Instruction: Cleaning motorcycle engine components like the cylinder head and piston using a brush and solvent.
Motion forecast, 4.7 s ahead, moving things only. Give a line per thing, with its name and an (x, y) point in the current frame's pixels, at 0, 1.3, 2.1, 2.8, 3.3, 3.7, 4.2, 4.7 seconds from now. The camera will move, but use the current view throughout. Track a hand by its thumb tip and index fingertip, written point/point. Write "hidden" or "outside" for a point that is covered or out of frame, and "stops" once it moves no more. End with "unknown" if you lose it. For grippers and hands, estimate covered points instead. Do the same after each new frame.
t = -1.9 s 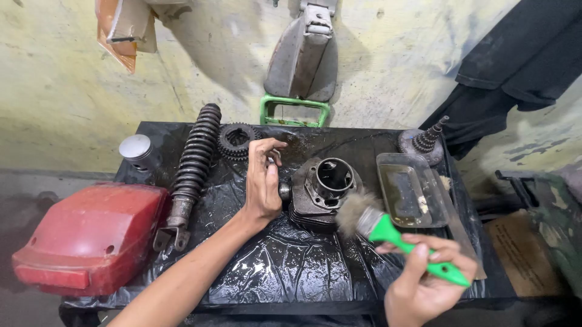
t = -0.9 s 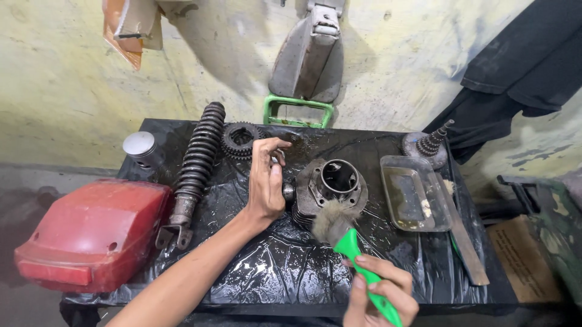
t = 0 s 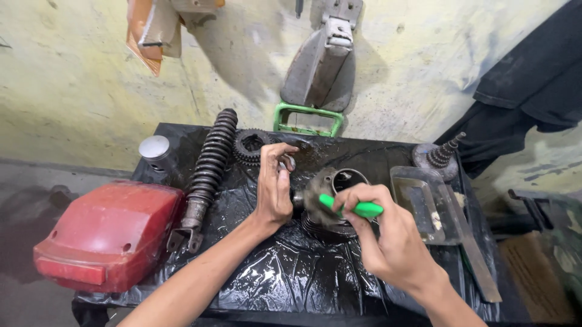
green-handled paintbrush: (338, 203) (382, 150) (418, 174) (396, 249) (377, 252) (353, 234) (340, 194) (331, 173)
right hand: (351, 212)/(351, 207) (406, 136)/(414, 125) (441, 161)/(460, 154) (408, 261)/(430, 273) (372, 260)/(393, 275) (363, 253)/(376, 234) (351, 187)/(348, 175) (334, 158)/(332, 149)

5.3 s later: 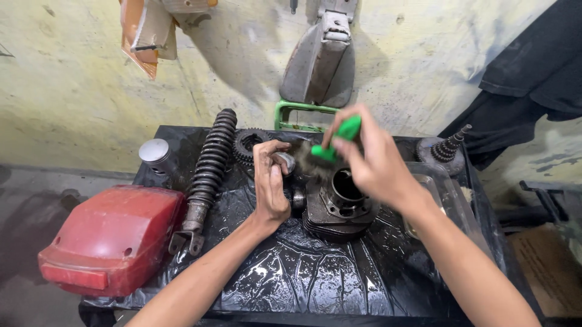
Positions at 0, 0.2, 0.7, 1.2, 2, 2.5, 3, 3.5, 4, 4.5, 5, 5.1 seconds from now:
green-handled paintbrush: (329, 151) (323, 213) (355, 231) (347, 225) (352, 229) (390, 243) (398, 252) (376, 248) (370, 247) (414, 239) (439, 212) (440, 209)
left hand: (271, 165)/(287, 146) (269, 159)/(284, 146) (289, 113)/(312, 121) (304, 67)/(325, 88) (210, 32)/(256, 54) (270, 53)/(299, 80) (279, 59)/(307, 87) (281, 59)/(309, 87) (284, 61)/(312, 87) (276, 66)/(308, 86) (270, 61)/(307, 86) (268, 58)/(302, 84)
right hand: (334, 142)/(332, 128) (353, 220)/(337, 231) (370, 252)/(383, 255) (360, 245)/(367, 248) (371, 243)/(382, 251) (408, 252)/(425, 274) (419, 267)/(437, 285) (404, 263)/(422, 272) (398, 258)/(414, 264) (449, 245)/(471, 239) (473, 207)/(495, 208) (478, 202)/(502, 202)

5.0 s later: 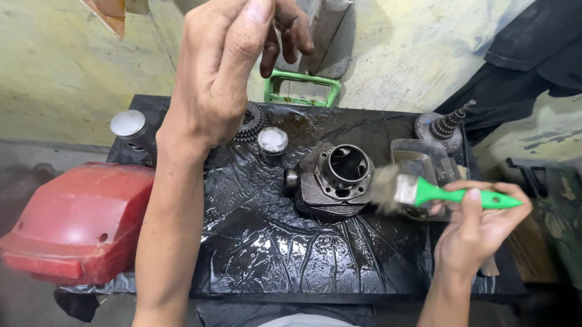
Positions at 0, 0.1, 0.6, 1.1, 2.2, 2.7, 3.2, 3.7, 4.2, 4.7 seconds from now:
green-handled paintbrush: (436, 193) (438, 190) (420, 142) (409, 139) (373, 115) (402, 126) (406, 123) (428, 169) (433, 207) (413, 228)
left hand: (261, 5)/(306, 47) (259, 2)/(301, 44) outside/(296, 48) (258, 4)/(301, 55) (251, 9)/(295, 55) (252, 8)/(295, 59) (252, 8)/(295, 57) (242, 0)/(291, 56) (262, 9)/(300, 58) (268, 11)/(306, 62)
right hand: (473, 188)/(495, 190) (479, 184)/(503, 183) (444, 117)/(456, 108) (427, 115)/(435, 108) (389, 90)/(405, 82) (423, 103)/(440, 94) (427, 104)/(446, 96) (458, 149)/(483, 139) (474, 198)/(500, 209) (451, 233)/(472, 254)

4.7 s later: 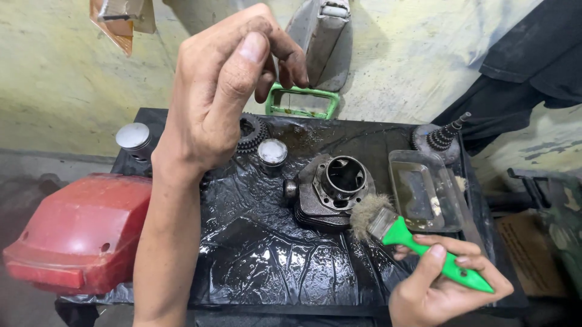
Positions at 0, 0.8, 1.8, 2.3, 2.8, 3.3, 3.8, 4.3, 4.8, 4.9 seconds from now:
green-handled paintbrush: (407, 238) (373, 237) (413, 240) (407, 240) (397, 240) (398, 241) (388, 238) (380, 238) (388, 235) (380, 232)
left hand: (259, 38)/(298, 80) (248, 34)/(290, 78) (333, 79)/(335, 97) (299, 142)/(289, 119) (291, 158)/(274, 140) (293, 158)/(287, 142) (294, 156)/(286, 139) stops
right hand: (444, 243)/(465, 264) (406, 237)/(426, 242) (454, 239)/(475, 252) (443, 235)/(464, 247) (434, 237)/(457, 249) (435, 236)/(455, 245) (419, 231)/(441, 236) (411, 233)/(433, 233) (421, 230)/(442, 235) (413, 229)/(434, 230)

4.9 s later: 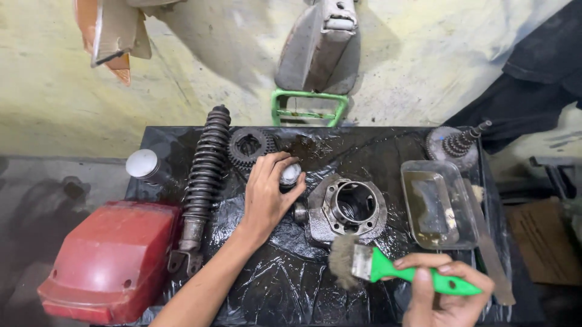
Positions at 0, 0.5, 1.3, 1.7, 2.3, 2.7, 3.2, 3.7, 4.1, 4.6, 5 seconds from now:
green-handled paintbrush: (391, 269) (393, 272) (403, 263) (405, 264) (421, 276) (402, 273) (406, 259) (415, 268) (390, 267) (427, 270) (448, 270)
left hand: (304, 174)/(295, 159) (305, 175)/(296, 160) (300, 179)/(297, 153) (290, 180)/(293, 166) (296, 180)/(289, 178) (291, 178)/(289, 175) stops
right hand: (425, 268)/(447, 270) (416, 280)/(440, 275) (429, 269)/(450, 268) (433, 270)/(453, 267) (455, 289)/(478, 293) (429, 292)/(450, 293) (432, 270)/(449, 268) (442, 282)/(468, 281) (412, 281)/(431, 280) (454, 276)/(481, 282) (481, 280)/(506, 294)

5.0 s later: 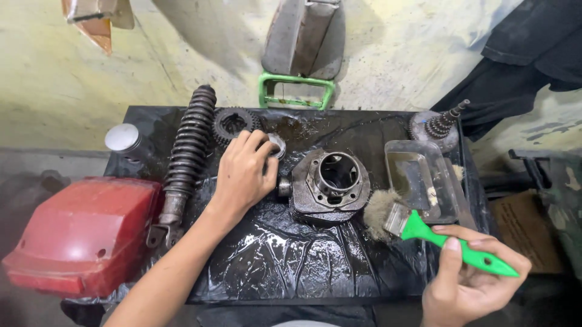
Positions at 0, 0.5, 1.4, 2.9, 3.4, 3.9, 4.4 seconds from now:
green-handled paintbrush: (426, 232) (393, 235) (422, 228) (401, 140) stops
right hand: (457, 238)/(480, 248) (419, 244)/(451, 251) (457, 231)/(482, 240) (423, 118)/(428, 111) stops

